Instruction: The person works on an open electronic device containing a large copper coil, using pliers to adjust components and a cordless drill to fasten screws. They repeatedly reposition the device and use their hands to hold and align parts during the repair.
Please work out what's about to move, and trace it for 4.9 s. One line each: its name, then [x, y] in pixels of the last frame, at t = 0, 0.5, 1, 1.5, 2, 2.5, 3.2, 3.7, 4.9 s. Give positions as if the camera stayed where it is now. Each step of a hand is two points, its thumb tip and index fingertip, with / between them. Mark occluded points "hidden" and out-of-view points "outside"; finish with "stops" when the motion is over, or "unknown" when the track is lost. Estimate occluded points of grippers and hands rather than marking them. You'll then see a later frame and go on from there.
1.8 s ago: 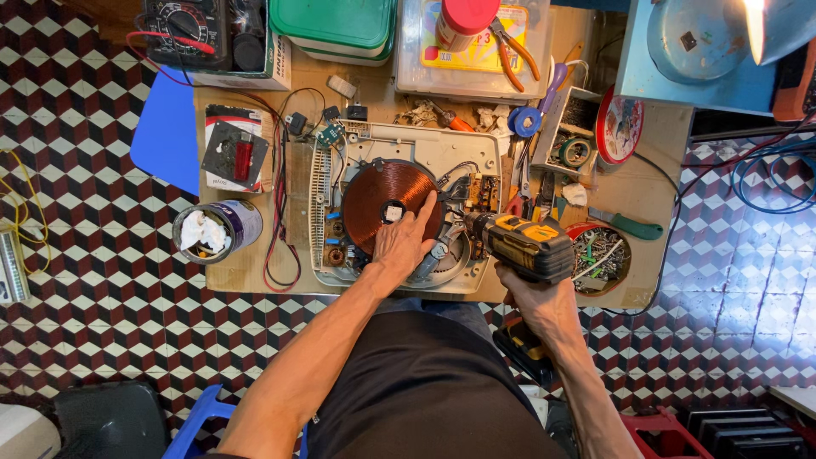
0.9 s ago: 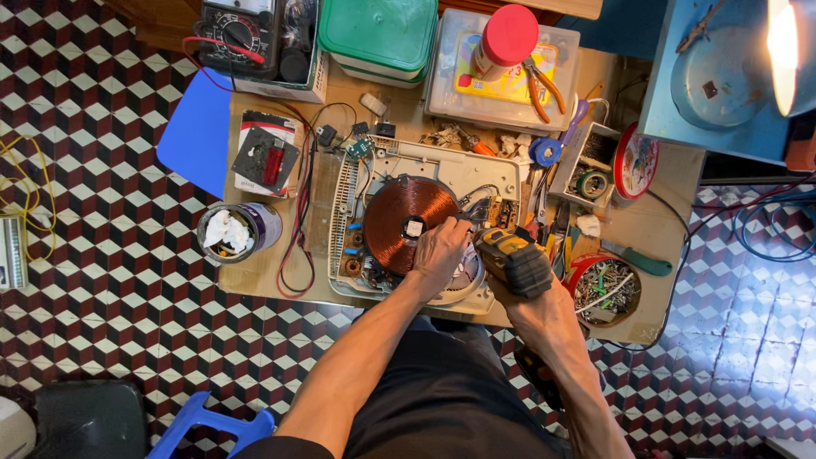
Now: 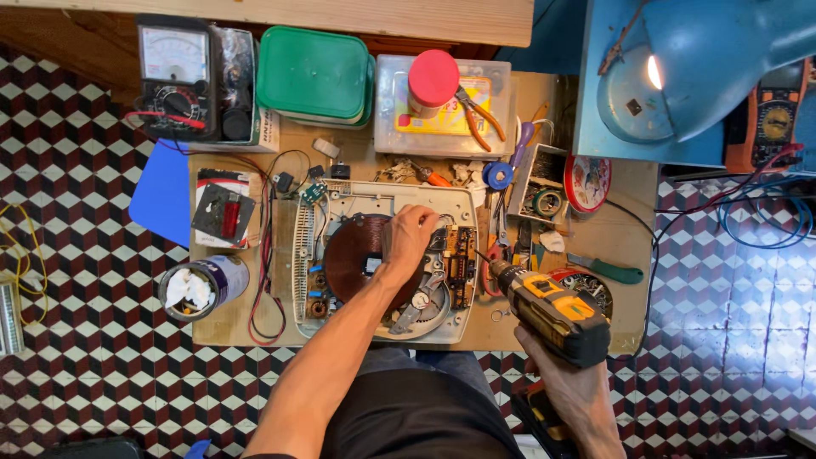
yellow and black cordless drill: [556, 312] [569, 276] [416, 252] [369, 260] [346, 251] [332, 230] [319, 246] [445, 331] [366, 393]
left hand: [434, 217]/[430, 217] [411, 192]/[408, 187] [348, 235]/[344, 221] [349, 234]/[346, 221] [349, 234]/[347, 221] [342, 232]/[342, 223] [337, 231]/[338, 225] [386, 208]/[385, 209] [336, 324]/[330, 319]
right hand: [519, 334]/[529, 322] [539, 296]/[541, 291] [394, 284]/[403, 261] [346, 291]/[357, 271] [334, 280]/[356, 255] [311, 260]/[326, 243] [293, 270]/[325, 239] [411, 349]/[428, 338] [360, 414]/[373, 359]

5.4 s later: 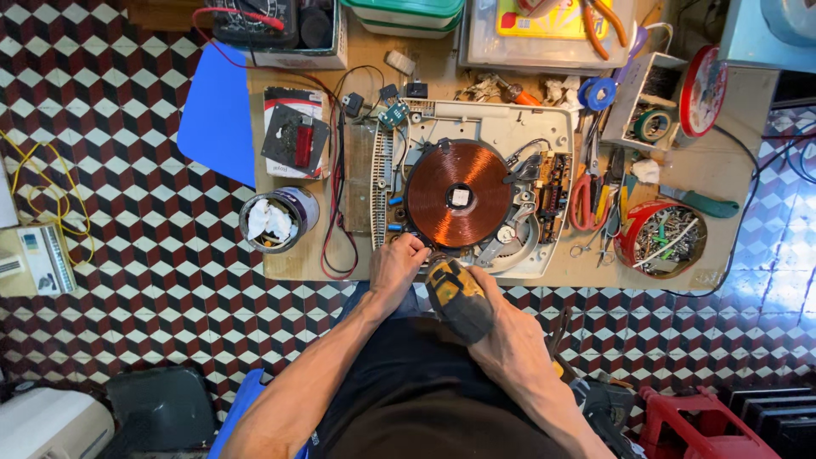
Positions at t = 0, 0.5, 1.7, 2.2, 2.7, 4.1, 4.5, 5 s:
yellow and black cordless drill: [458, 298] [453, 296] [567, 301] [525, 315] [530, 311] [543, 305] [548, 310] [653, 319]
small black plastic clip: hidden hidden hidden hidden hidden [427, 190] [439, 184] [443, 223]
left hand: [427, 249]/[421, 251] [432, 248]/[427, 240] [430, 246]/[429, 234] [432, 248]/[429, 246] [427, 236]/[422, 234] [409, 192]/[424, 192] [423, 182]/[437, 185] [531, 117]/[518, 102]
right hand: [467, 327]/[475, 269] [458, 322]/[470, 263] [541, 328]/[553, 313] [513, 346]/[519, 314] [511, 342]/[520, 316] [519, 330]/[530, 312] [525, 333]/[537, 314] [613, 327]/[624, 308]

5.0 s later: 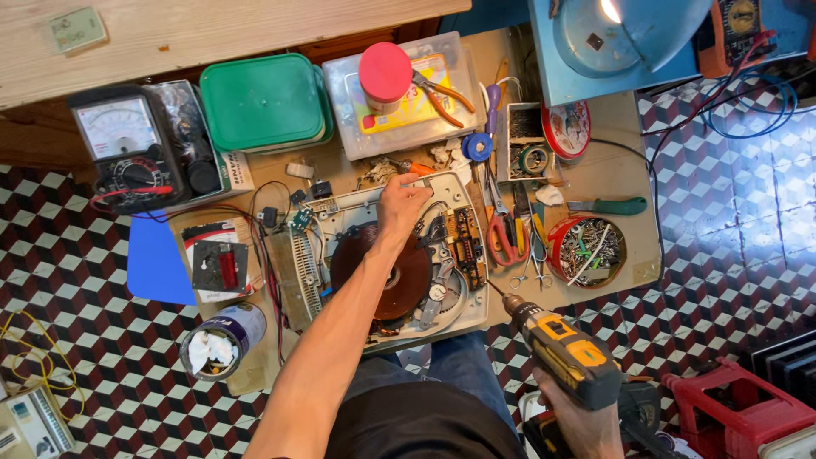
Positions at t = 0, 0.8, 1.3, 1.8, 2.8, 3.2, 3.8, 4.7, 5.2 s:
yellow and black cordless drill: [570, 356] [603, 271] [554, 348] [558, 387] [578, 405] [635, 396] [714, 324] [621, 185] [636, 212]
small black plastic clip: [365, 310] [391, 348] [363, 374] [387, 358] [437, 326] [475, 308] [469, 322] stops
left hand: [428, 191]/[417, 179] [402, 353]/[395, 347] [367, 377]/[366, 371] [374, 371]/[378, 360] [446, 333]/[440, 326] [474, 313]/[468, 308] [464, 305]/[457, 307] [452, 359]/[440, 345] [312, 362]/[319, 344]
right hand: [537, 372]/[544, 350] [584, 301]/[582, 290] [542, 375]/[537, 356] [542, 413]/[540, 384] [556, 424]/[557, 398] [599, 409]/[600, 395] [675, 330]/[668, 309] [617, 211]/[620, 208] [628, 241]/[639, 226]

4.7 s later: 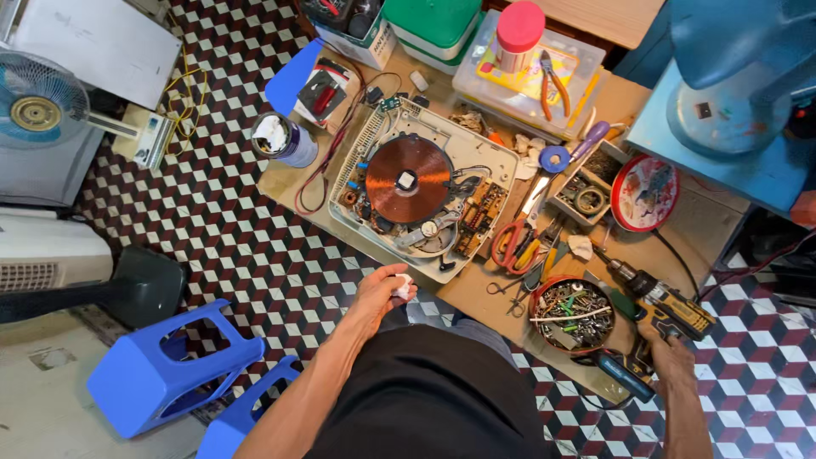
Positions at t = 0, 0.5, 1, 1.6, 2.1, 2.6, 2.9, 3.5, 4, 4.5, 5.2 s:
yellow and black cordless drill: [666, 310] [680, 341] stops
left hand: [402, 278]/[404, 268] [322, 200]/[337, 198] [352, 220]/[355, 224] [360, 235]/[366, 239] [356, 233]/[366, 238] [369, 231]/[365, 239] [367, 234]/[360, 242] [366, 236]/[366, 242] [341, 199]/[347, 200] [366, 179]/[369, 176] [367, 168]/[367, 170]
right hand: [641, 328]/[650, 335] [618, 327]/[639, 328] [378, 251]/[382, 251] [374, 253]/[374, 250] [372, 248]/[370, 249] [369, 243]/[367, 244] [365, 242]/[367, 247] [359, 233]/[363, 239] [412, 225]/[421, 226] [432, 217]/[445, 218] [441, 220]/[446, 218]

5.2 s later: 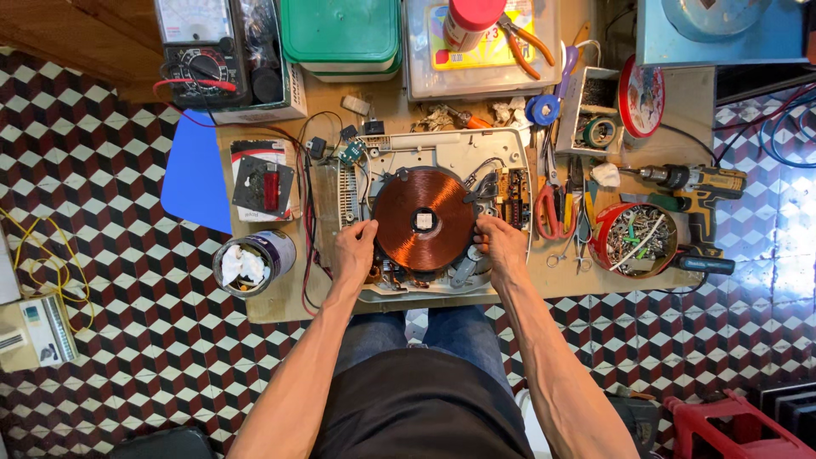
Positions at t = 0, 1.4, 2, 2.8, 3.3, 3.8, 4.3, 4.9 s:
round copper induction coil: [425, 219] [455, 191] [455, 191] [455, 191] [455, 191] [444, 210] [435, 221] [436, 221]
left hand: [374, 222]/[367, 222] [502, 148]/[495, 148] [504, 153]/[493, 158] [486, 160]/[482, 162] [478, 161]/[468, 162] [374, 233]/[370, 225] [384, 223]/[380, 221] [382, 226]/[382, 220]
right hand: [480, 223]/[477, 217] [544, 175]/[537, 177] [534, 188]/[532, 190] [532, 188]/[531, 190] [529, 189]/[529, 191] [498, 221]/[502, 211] [493, 221]/[486, 224] [487, 223]/[488, 221]

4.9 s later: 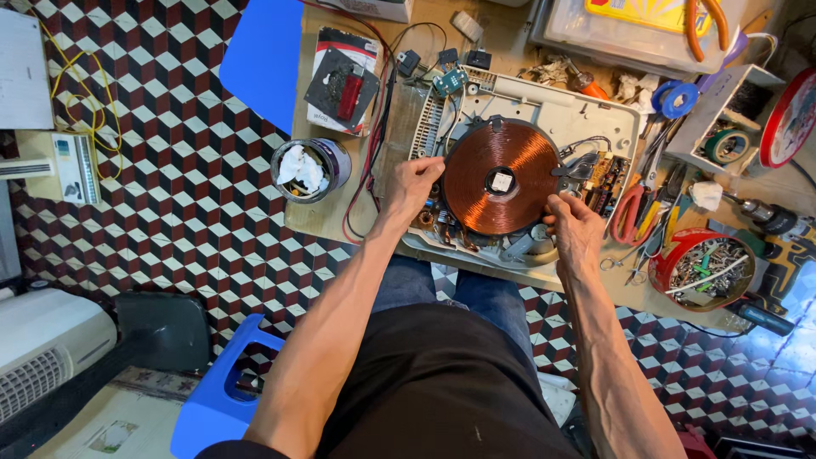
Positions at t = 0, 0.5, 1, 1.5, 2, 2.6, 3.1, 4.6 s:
yellow and black cordless drill: [793, 233] [793, 233] [793, 233] outside outside [556, 302] [518, 281] [455, 247]
round copper induction coil: [501, 180] [523, 168] stops
left hand: [440, 168]/[441, 160] [434, 196]/[429, 190] [445, 199]/[437, 191] [430, 278]/[443, 277] [432, 212]/[425, 200] [457, 207]/[454, 190] [459, 204]/[456, 189] [458, 220]/[468, 189]
right hand: [553, 198]/[553, 194] [613, 271]/[619, 259] outside [800, 236]/[811, 232] outside [509, 329]/[524, 308] [486, 302]/[502, 282] [462, 282]/[500, 228]

